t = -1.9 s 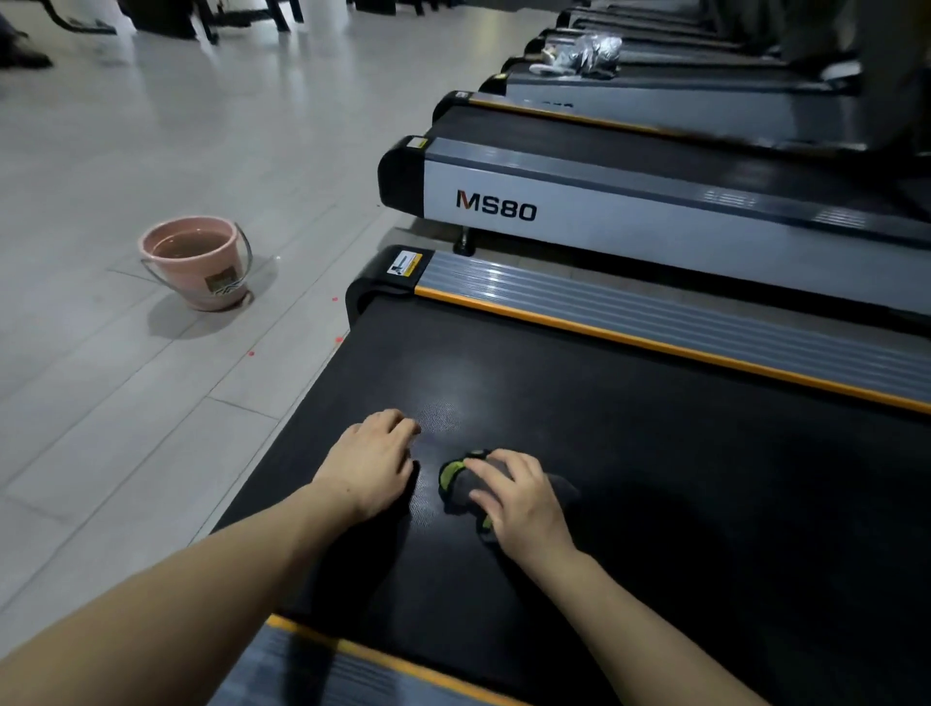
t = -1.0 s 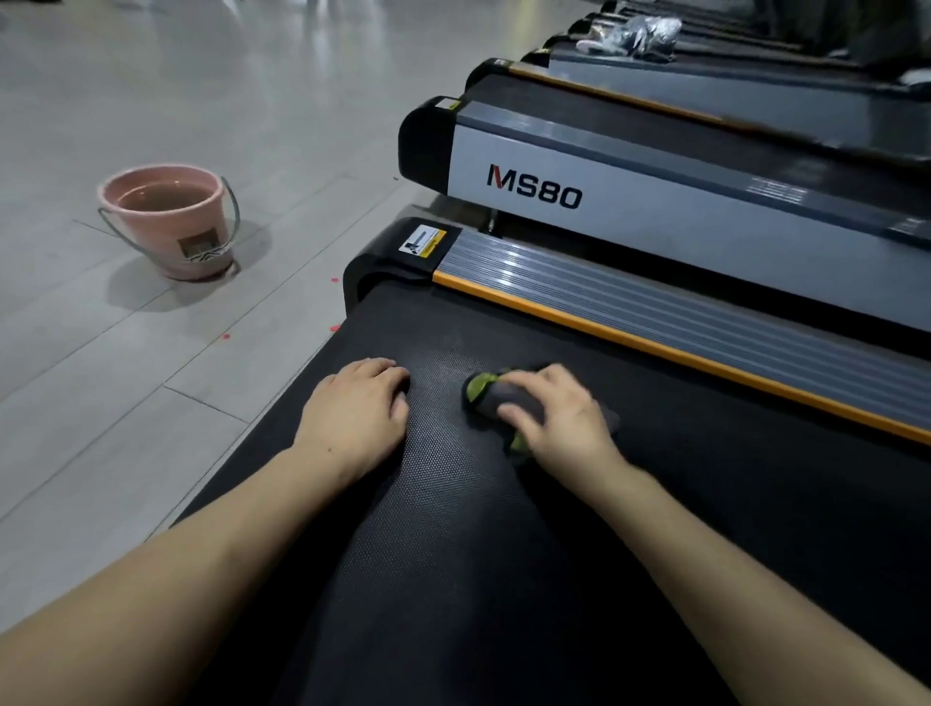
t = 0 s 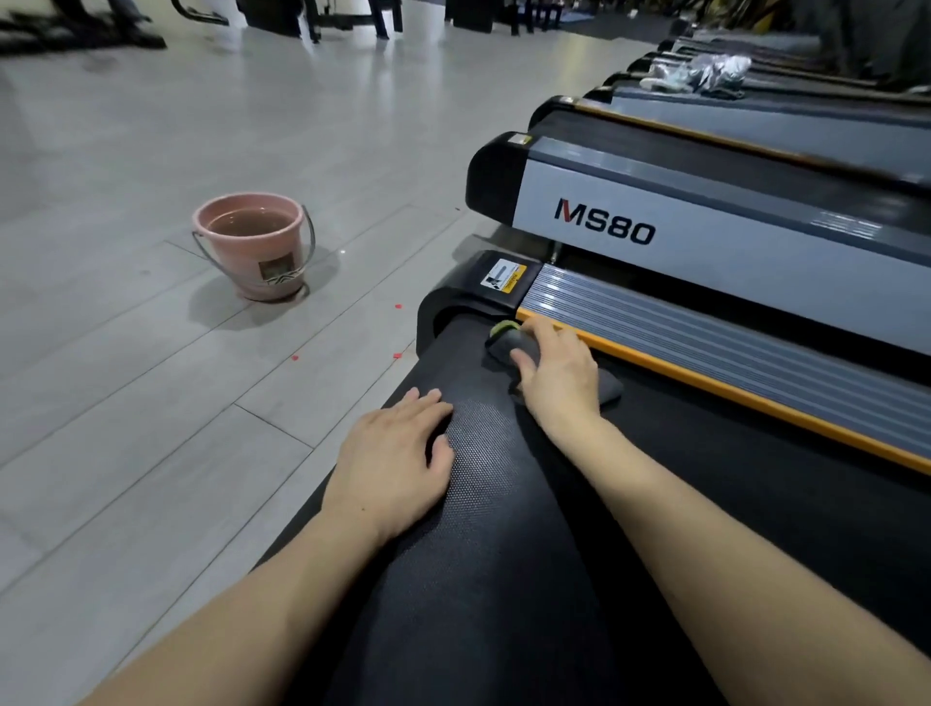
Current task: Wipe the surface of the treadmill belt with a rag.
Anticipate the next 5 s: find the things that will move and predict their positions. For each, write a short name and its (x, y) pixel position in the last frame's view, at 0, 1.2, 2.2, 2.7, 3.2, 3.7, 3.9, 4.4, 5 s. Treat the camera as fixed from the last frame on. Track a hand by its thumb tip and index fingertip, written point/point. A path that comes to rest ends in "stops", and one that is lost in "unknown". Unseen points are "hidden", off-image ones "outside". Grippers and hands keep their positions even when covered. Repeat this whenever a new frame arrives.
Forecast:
dark grey and green rag: (544, 362) (496, 413) (563, 459) (629, 467) (657, 471) (700, 515) (709, 431) (701, 486) (669, 529)
left hand: (443, 438)/(451, 410) (424, 428)/(427, 420) (460, 462)/(465, 451) (522, 493)/(520, 471) (564, 520)/(558, 491) (573, 543)/(565, 515) (569, 568)/(568, 531) (531, 610)/(530, 565) (429, 669)/(449, 604)
right hand: (516, 351)/(524, 331) (477, 412)/(467, 391) (544, 452)/(535, 426) (610, 458)/(602, 435) (638, 465)/(627, 442) (678, 505)/(667, 479) (682, 408)/(680, 385) (670, 461)/(663, 436) (629, 508)/(631, 482)

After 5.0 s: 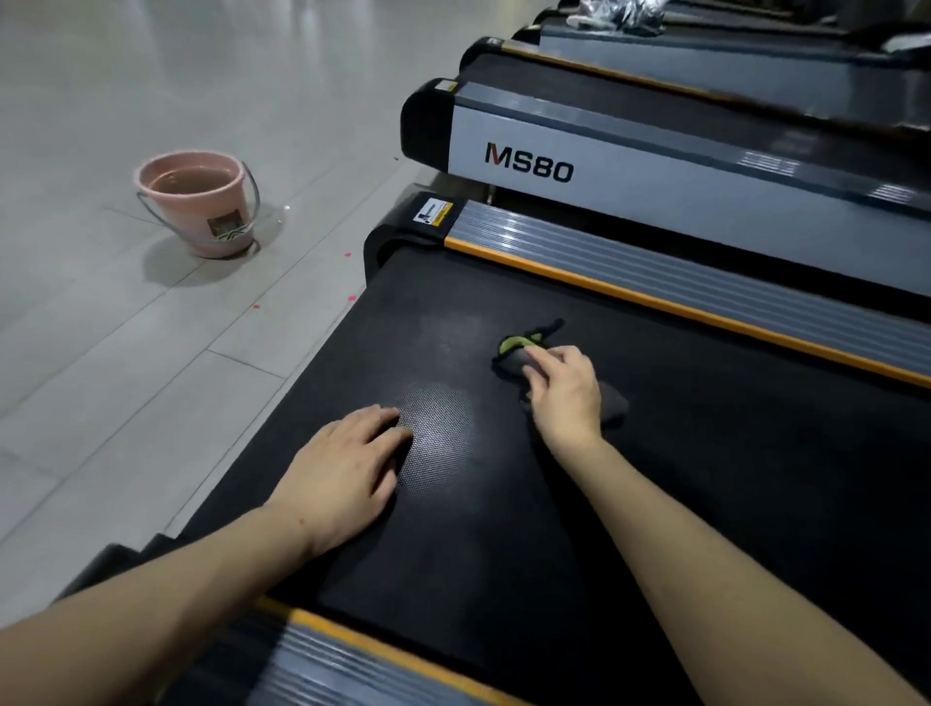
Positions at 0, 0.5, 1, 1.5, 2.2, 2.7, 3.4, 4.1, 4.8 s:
dark grey and green rag: (554, 378) (512, 370) (482, 350) (450, 337) (426, 319) (423, 296) (390, 353) (428, 446) (546, 394)
left hand: (388, 466)/(401, 439) (360, 443)/(371, 418) (329, 430)/(345, 410) (308, 413)/(322, 394) (300, 402)/(305, 390) (301, 401)/(305, 390) (302, 405)/(305, 393) (300, 430)/(315, 398) (367, 506)/(383, 464)
right hand: (527, 368)/(529, 352) (483, 359)/(493, 350) (449, 332)/(459, 333) (419, 322)/(427, 317) (391, 308)/(391, 302) (390, 280)/(392, 278) (355, 346)/(356, 336) (404, 450)/(399, 434) (516, 381)/(519, 373)

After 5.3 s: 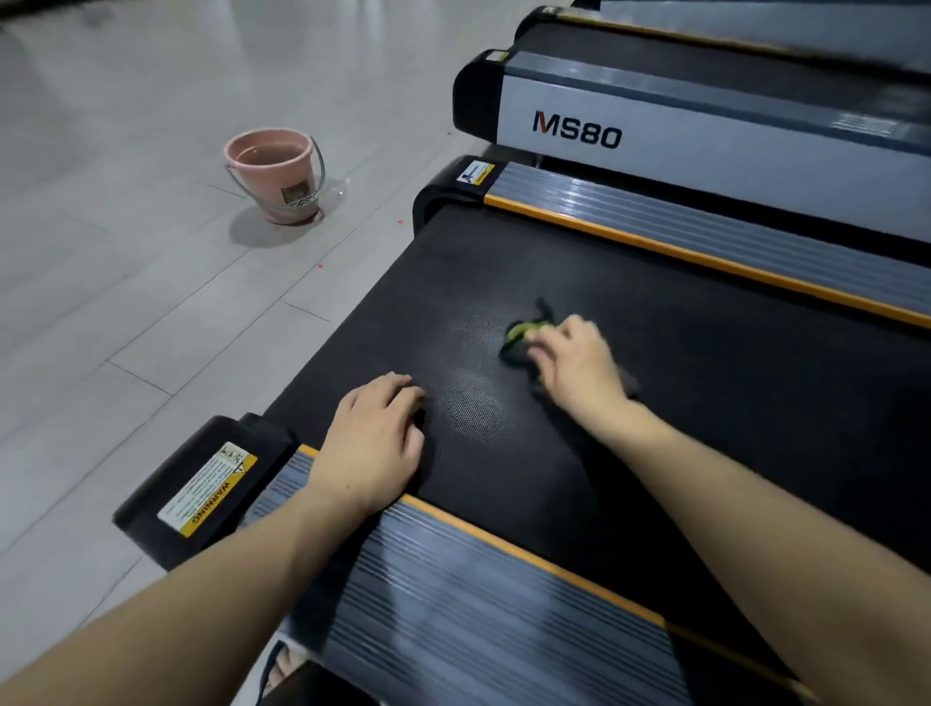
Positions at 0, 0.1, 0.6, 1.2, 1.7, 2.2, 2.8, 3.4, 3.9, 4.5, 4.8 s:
dark grey and green rag: (563, 362) (570, 351) (550, 366) (481, 379) (430, 387) (408, 359) (402, 328) (375, 339) (342, 385) (362, 418) (401, 445)
left hand: (405, 425)/(416, 399) (401, 425)/(411, 400) (357, 452)/(370, 430) (297, 451)/(293, 431) (292, 452)/(285, 433) (292, 452)/(281, 436) (294, 451)/(277, 435) (295, 449)/(274, 428) stops
right hand: (528, 352)/(533, 344) (544, 333)/(550, 330) (520, 352)/(522, 343) (452, 364)/(453, 356) (386, 377)/(391, 366) (371, 351)/(375, 340) (374, 317)/(375, 308) (340, 334)/(338, 326) (298, 383)/(297, 374) (320, 427)/(313, 416) (369, 448)/(365, 436)

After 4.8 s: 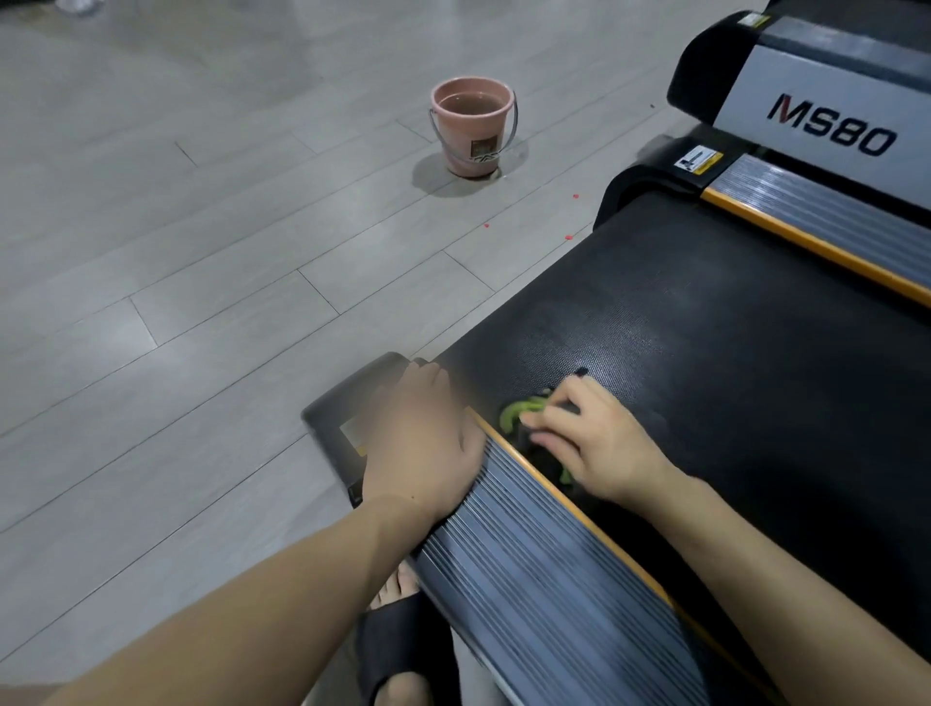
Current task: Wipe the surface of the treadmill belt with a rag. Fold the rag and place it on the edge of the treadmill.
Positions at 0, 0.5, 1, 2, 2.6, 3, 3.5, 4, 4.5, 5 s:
dark grey and green rag: (564, 440) (591, 468) (556, 440) (747, 588) outside outside outside outside outside outside
left hand: (467, 410)/(439, 379) (466, 412)/(441, 381) (465, 411)/(442, 387) (479, 440)/(489, 418) (617, 705)/(615, 680) outside outside outside outside (504, 555)/(520, 553)
right hand: (532, 432)/(528, 418) (564, 469)/(549, 452) (524, 435)/(510, 417) (726, 570)/(703, 549) outside outside outside outside outside outside

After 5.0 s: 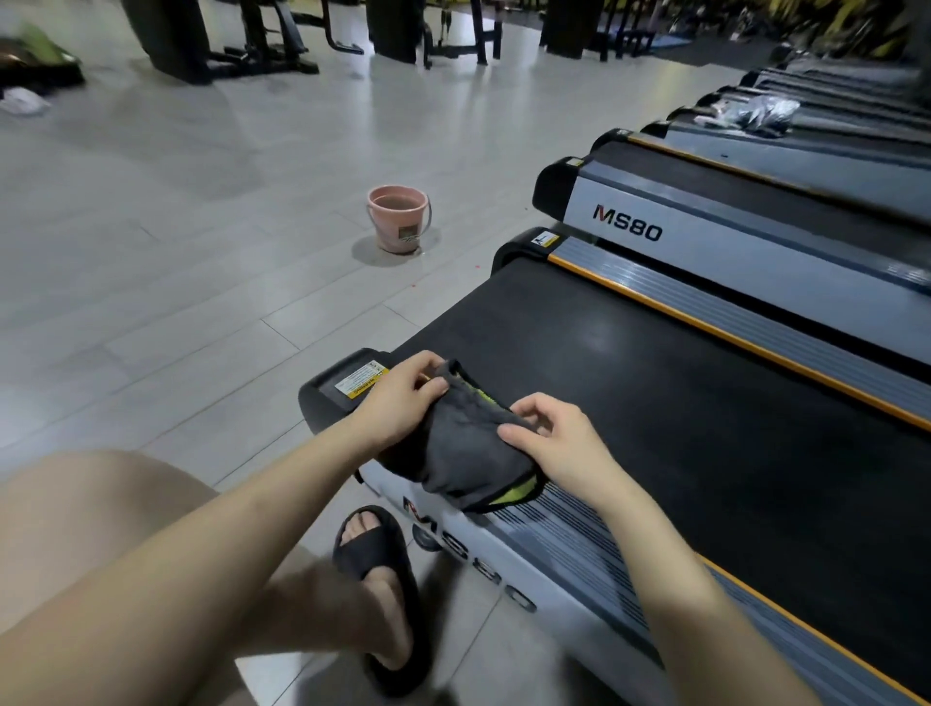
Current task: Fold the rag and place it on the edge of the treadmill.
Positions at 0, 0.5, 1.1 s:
left hand: (444, 379)/(450, 376) (425, 416)/(436, 399) (445, 388)/(469, 388)
right hand: (502, 431)/(510, 422) (486, 429)/(486, 415) (513, 433)/(503, 418)

